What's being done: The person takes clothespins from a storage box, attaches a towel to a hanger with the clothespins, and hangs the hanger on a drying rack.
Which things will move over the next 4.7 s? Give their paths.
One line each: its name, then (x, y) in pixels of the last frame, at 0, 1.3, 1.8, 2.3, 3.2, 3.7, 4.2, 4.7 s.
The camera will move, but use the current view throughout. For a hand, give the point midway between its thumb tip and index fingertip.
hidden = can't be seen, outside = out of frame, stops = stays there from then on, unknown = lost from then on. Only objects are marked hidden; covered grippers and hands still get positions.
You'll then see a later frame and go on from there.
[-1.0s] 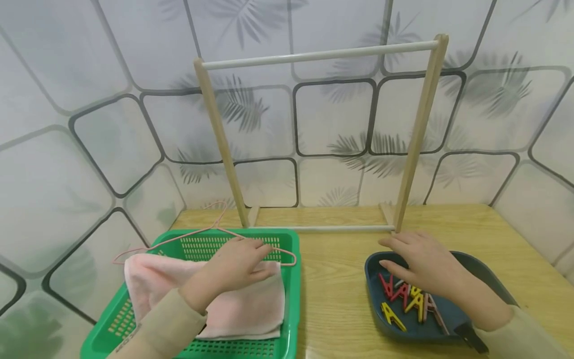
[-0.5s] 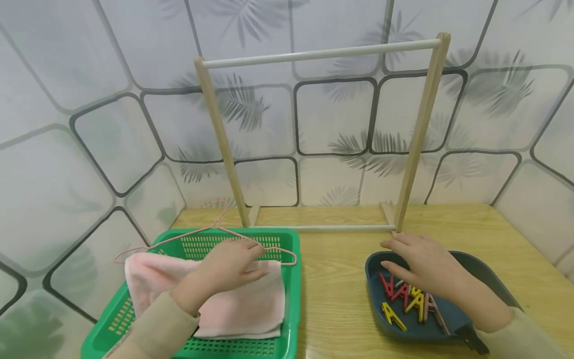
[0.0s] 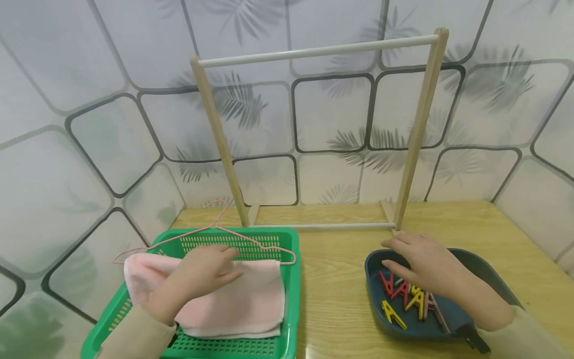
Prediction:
left hand: (238, 267) (143, 281) (123, 286) (128, 296) stops
right hand: (380, 257) (385, 254) (387, 254) (388, 255) (400, 263) (402, 273) (397, 288) (384, 301)

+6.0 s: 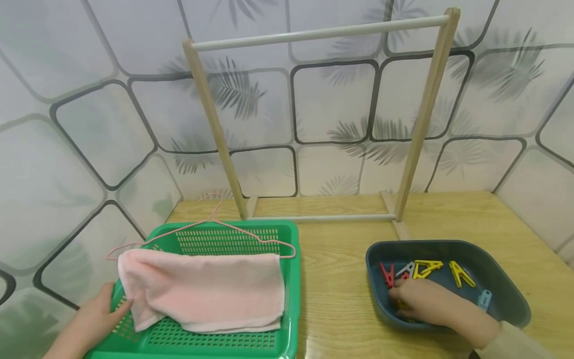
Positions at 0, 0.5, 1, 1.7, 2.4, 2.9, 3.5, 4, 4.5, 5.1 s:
yellow clothespin: hidden (401, 299) (398, 288) (399, 270) (398, 269) (397, 278) (401, 270) (398, 269) (395, 269) (395, 273)
left hand: (127, 291) (126, 290) (126, 289) (125, 289) (126, 288) (126, 289) (126, 290) (126, 290) (126, 291) (110, 283)
right hand: (395, 313) (395, 305) (392, 289) (394, 273) (392, 266) (395, 281) (398, 271) (396, 274) (396, 269) (395, 275)

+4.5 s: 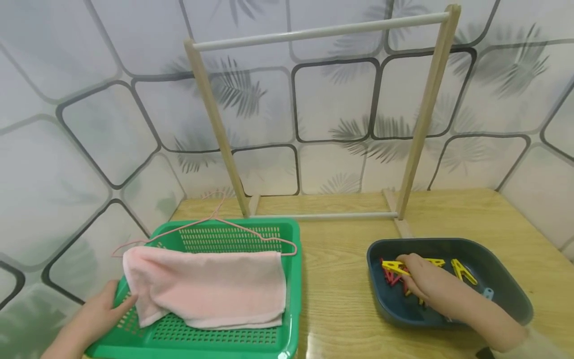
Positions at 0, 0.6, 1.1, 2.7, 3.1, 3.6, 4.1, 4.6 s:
pink wire hanger: (214, 217) (214, 217) (214, 217) hidden (191, 198) (171, 171) (165, 143) (174, 104)
pink towel: (207, 287) (207, 287) (207, 287) hidden (207, 284) (200, 246) (201, 227) (213, 205)
yellow clothespin: (396, 267) (396, 271) (395, 273) (400, 282) (400, 281) (402, 278) (404, 275) (405, 272)
left hand: (131, 287) (116, 279) (141, 250) unknown
right hand: (397, 267) (396, 273) (396, 277) (400, 283) (399, 282) (400, 281) (403, 277) (403, 274)

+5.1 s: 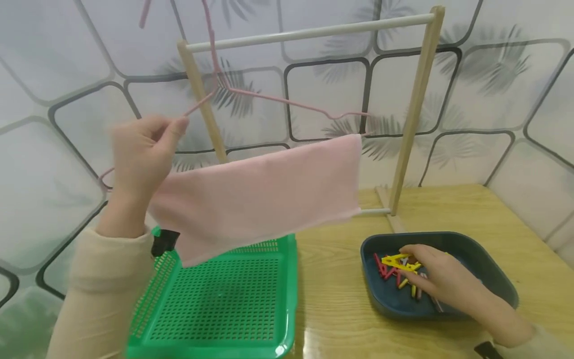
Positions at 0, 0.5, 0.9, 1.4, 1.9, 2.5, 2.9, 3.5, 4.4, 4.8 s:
pink wire hanger: hidden (271, 95) (284, 98) (290, 90) (289, 89) (285, 86) (286, 93) (286, 97) stops
pink towel: hidden (297, 196) (306, 200) (313, 196) (312, 196) (310, 197) (309, 200) (308, 203) stops
yellow clothespin: hidden (406, 250) (428, 235) (447, 196) (436, 194) (433, 204) (433, 204) (423, 211) (440, 193) (443, 189)

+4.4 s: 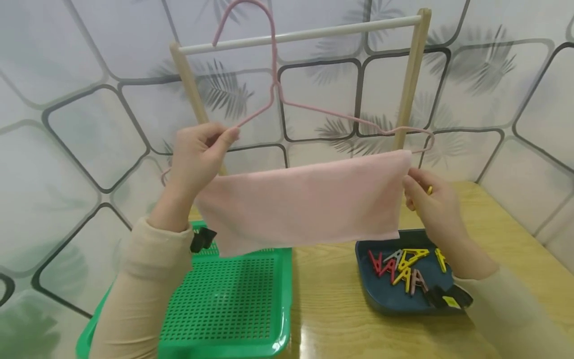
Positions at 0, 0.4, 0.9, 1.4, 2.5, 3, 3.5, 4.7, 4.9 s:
pink wire hanger: (277, 99) (276, 102) (272, 100) (276, 108) (277, 112) (280, 115) (287, 126) (280, 121) (278, 121)
yellow clothespin: (430, 190) (432, 186) (425, 198) (414, 199) (430, 171) (418, 171) (418, 171) (417, 166) (420, 164)
left hand: (237, 138) (236, 140) (233, 140) (236, 144) (235, 147) (236, 148) stops
right hand: (401, 175) (399, 174) (416, 175) (416, 180) (443, 171) (427, 165) (425, 171) (414, 162) (421, 164)

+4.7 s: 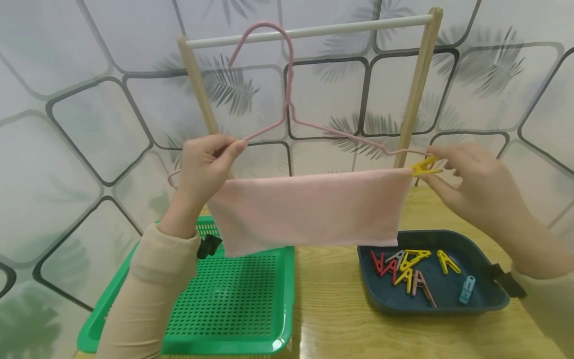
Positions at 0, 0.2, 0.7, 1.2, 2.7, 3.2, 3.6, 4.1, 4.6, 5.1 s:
pink wire hanger: (289, 118) (287, 118) (287, 118) (288, 119) (298, 130) (298, 128) (290, 120) (291, 121) (295, 123) (277, 121)
yellow clothespin: (426, 167) (428, 165) (430, 166) (431, 166) (431, 168) (432, 167) (429, 161) (434, 171) (436, 175) (422, 178)
left hand: (244, 147) (243, 148) (243, 148) (244, 149) (250, 158) (252, 156) (247, 152) (250, 151) (252, 155) (233, 151)
right hand: (423, 163) (430, 165) (432, 165) (436, 163) (437, 165) (434, 167) (437, 161) (436, 169) (432, 171) (425, 176)

